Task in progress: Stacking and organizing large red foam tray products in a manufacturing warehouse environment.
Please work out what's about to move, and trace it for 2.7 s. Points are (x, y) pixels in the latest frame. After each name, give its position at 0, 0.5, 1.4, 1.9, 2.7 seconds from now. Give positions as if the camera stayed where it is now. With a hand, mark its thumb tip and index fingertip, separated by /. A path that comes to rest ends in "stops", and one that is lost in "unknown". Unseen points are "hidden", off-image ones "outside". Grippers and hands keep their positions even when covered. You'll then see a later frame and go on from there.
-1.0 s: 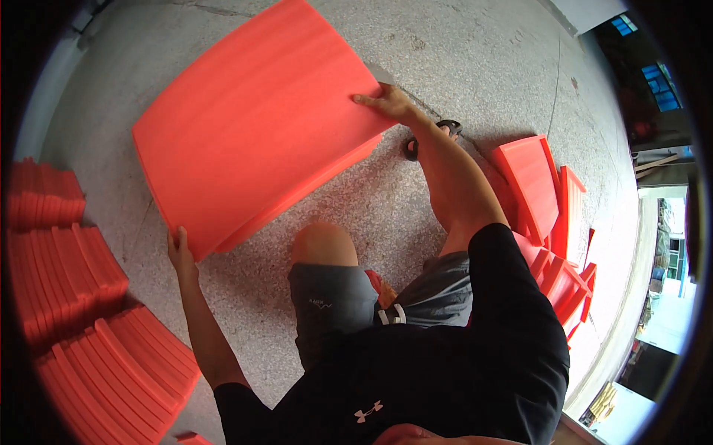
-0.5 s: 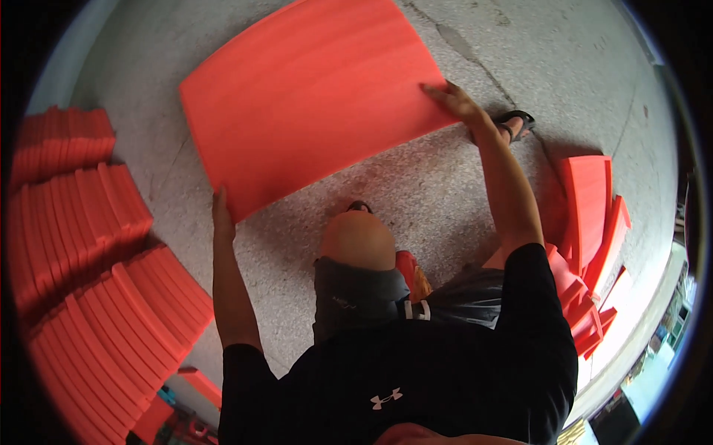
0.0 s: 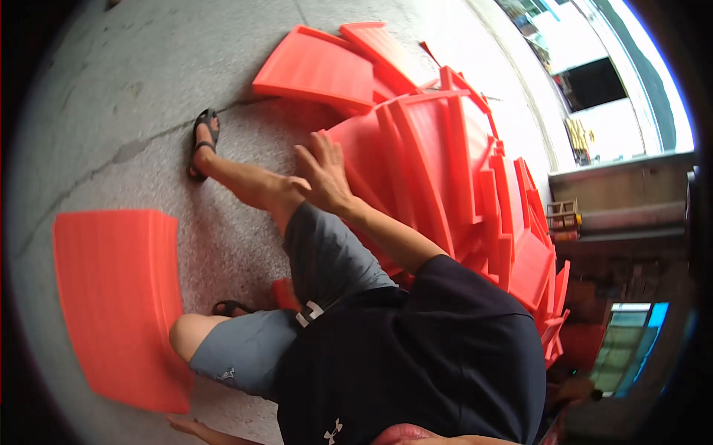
red foam tray: (472, 145) (488, 150) (591, 182) (520, 95) (242, 77)
red foam tray: (429, 161) (429, 161) (447, 172) (410, 181) hidden
left hand: (161, 413)/(164, 408) (153, 299)/(136, 289) (422, 196)/(396, 187) (379, 118)/(365, 106) unknown
right hand: (297, 184)/(302, 147) (452, 183)/(465, 167) (569, 244)/(596, 239) (604, 235)/(599, 222) (469, 33)/(449, 18)

